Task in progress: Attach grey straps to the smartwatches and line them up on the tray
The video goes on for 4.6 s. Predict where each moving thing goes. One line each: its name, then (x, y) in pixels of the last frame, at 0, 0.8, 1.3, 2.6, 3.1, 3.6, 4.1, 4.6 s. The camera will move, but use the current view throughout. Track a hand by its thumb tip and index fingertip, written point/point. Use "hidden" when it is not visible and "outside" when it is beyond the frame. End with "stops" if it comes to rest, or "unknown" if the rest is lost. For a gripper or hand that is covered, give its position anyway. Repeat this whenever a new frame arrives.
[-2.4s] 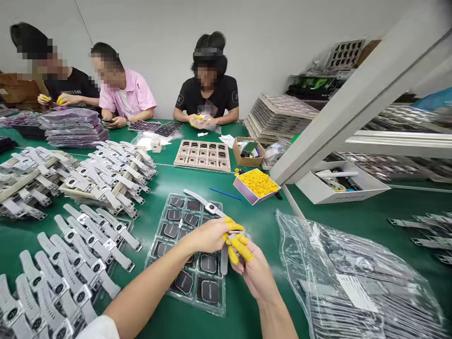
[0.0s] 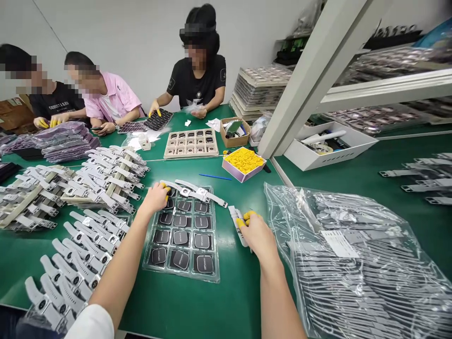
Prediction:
silver smartwatch: (169, 191) (188, 191) (214, 210) (215, 204) (184, 181) (215, 204) (214, 203) (217, 206)
grey perforated watch strap: (239, 227) (228, 230) (218, 230) (223, 222) (202, 201) (213, 231) stops
left hand: (165, 196)/(170, 192) (191, 193)/(193, 188) (209, 215)/(227, 208) (214, 212)/(225, 205) (193, 181)/(189, 182) (216, 211)/(225, 201) (214, 208)/(224, 203) (214, 211)/(228, 204)
right hand: (242, 220)/(244, 221) (224, 209)/(222, 214) (213, 214)/(212, 222) (221, 206)/(222, 217) (214, 214)/(213, 228) (217, 210)/(217, 217) (221, 209)/(225, 219) (217, 209)/(223, 218)

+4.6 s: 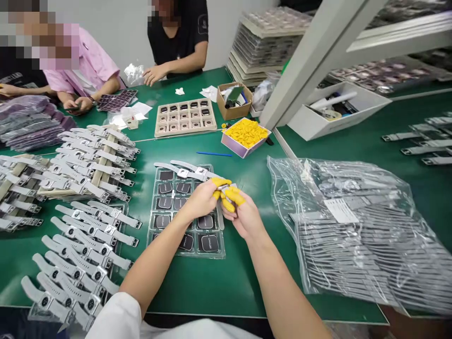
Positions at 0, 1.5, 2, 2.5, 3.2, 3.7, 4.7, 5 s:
silver smartwatch: (222, 187) (166, 172) (164, 172) (165, 177) stops
silver smartwatch: (202, 187) (202, 187) (202, 187) (202, 183) (227, 192) stops
grey perforated watch strap: (220, 214) hidden hidden (148, 173) stops
grey buckle watch strap: (230, 199) (184, 178) (179, 177) stops
grey perforated watch strap: hidden (237, 194) (237, 191) (242, 187) (228, 208) (225, 209) (229, 206) (229, 205)
left hand: (216, 192)/(232, 184) (158, 172)/(163, 173) (161, 169)/(162, 168) (206, 190)/(204, 189) (218, 196)/(235, 190) (216, 199)/(232, 194) (223, 195)/(227, 199) (222, 196)/(229, 194)
right hand: (223, 191)/(229, 199) (239, 191)/(244, 188) (242, 198)/(243, 196) (246, 195)/(246, 194) (223, 195)/(224, 202) (223, 196)/(228, 209) (223, 193)/(233, 206) (226, 192)/(232, 205)

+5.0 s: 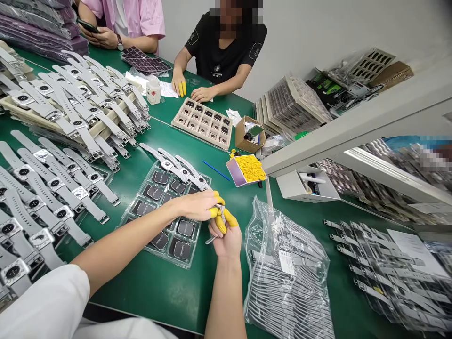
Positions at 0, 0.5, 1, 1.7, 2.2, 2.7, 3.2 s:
silver smartwatch: (219, 206) (213, 187) (210, 178) (209, 185) (220, 204) (220, 203) (219, 207)
grey perforated watch strap: (221, 220) (216, 211) (216, 210) (210, 212) (204, 225) stops
left hand: (216, 208)/(221, 209) (227, 195)/(220, 191) (223, 181)/(215, 179) (220, 187)/(215, 185) (216, 204)/(229, 205) (215, 204)/(230, 206) (216, 209)/(221, 210)
right hand: (225, 207)/(223, 221) (220, 206)/(208, 215) (219, 209)/(207, 218) (225, 207)/(223, 211) (224, 208)/(222, 216) (223, 208)/(224, 218) (223, 207)/(224, 220)

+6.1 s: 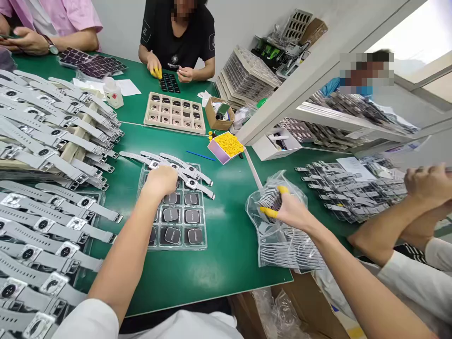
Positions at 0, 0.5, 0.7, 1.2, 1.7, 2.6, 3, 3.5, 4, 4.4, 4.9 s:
silver smartwatch: hidden (174, 179) (174, 181) (212, 181) (217, 179) (213, 173) (194, 163) (212, 180) stops
bunch of grey watch straps: (270, 201) (233, 204) (241, 201) stops
grey perforated watch strap: hidden hidden (247, 182) (216, 191) (225, 191) (222, 196) (200, 190) (210, 202) stops
left hand: (168, 184)/(171, 182) (176, 184)/(175, 181) (176, 181)/(175, 182) (204, 185)/(220, 182) (213, 181)/(225, 178) (221, 175)/(214, 173) (200, 163)/(198, 159) (211, 181)/(222, 178) (212, 181)/(221, 178) stops
right hand: (258, 208)/(266, 193) (236, 189)/(234, 191) (248, 179)/(245, 185) (216, 185)/(211, 191) (228, 182)/(224, 189) (223, 179)/(214, 190) (220, 180)/(215, 188) (222, 181)/(217, 188) stops

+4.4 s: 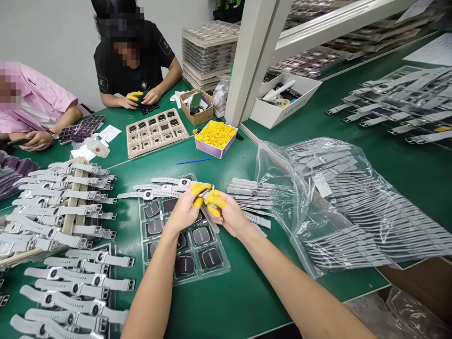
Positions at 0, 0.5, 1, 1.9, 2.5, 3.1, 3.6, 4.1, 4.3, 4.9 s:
silver smartwatch: (206, 192) (207, 193) (207, 198) (170, 202) (169, 207) stops
silver smartwatch: (151, 210) (151, 210) (151, 210) (149, 213) (147, 215) (142, 197) (207, 199) (208, 200) (210, 201) (204, 202)
grey perforated watch strap: (211, 219) (211, 218) hidden hidden (146, 201) hidden hidden hidden hidden hidden
grey buckle watch strap: (213, 201) (214, 201) (215, 204) (190, 200) (187, 208) stops
grey perforated watch strap: hidden hidden hidden hidden hidden (251, 183) (210, 217) stops
left hand: (202, 197)/(212, 187) (202, 198)/(212, 189) (205, 202)/(212, 193) (163, 205)/(164, 207) (147, 215)/(148, 209) (151, 200)/(152, 196) (201, 204)/(214, 191) (203, 205)/(216, 195) (205, 204)/(217, 193) (204, 204)/(213, 196)
right hand: (205, 197)/(209, 203) (209, 197)/(214, 203) (210, 201)/(215, 203) (228, 182)/(229, 177) (242, 183)/(241, 182) (246, 176)/(242, 174) (209, 207)/(210, 210) (209, 207)/(213, 214) (213, 203)/(218, 212) (210, 201)/(215, 210)

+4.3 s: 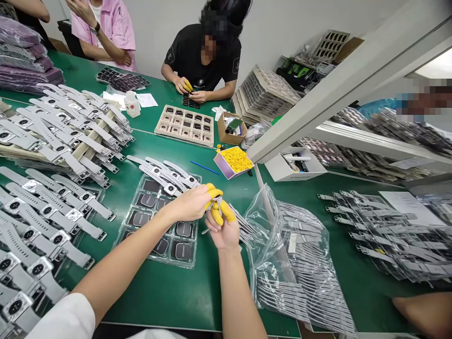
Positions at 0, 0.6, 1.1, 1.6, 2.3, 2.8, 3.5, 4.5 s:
silver smartwatch: (215, 201) (212, 198) (170, 153) (210, 198) (212, 198) (208, 201) (171, 192) (152, 184)
grey perforated watch strap: (218, 213) (216, 211) (192, 181) (202, 216) hidden hidden (143, 169) (132, 173)
grey buckle watch strap: hidden hidden hidden (213, 209) (215, 209) (212, 211) (192, 202) (167, 190)
left hand: (209, 201)/(222, 199) (210, 200)/(218, 198) (186, 156)/(179, 153) (201, 199)/(223, 197) (205, 204)/(213, 201) (206, 205)/(211, 204) (157, 185)/(165, 190) (185, 214)/(181, 211)
right hand: (222, 202)/(218, 212) (220, 200)/(216, 210) (208, 200)/(203, 211) (212, 202)/(210, 209) (216, 201)/(216, 210) (212, 204)/(213, 213) (207, 211)/(203, 216) (229, 207)/(229, 207)

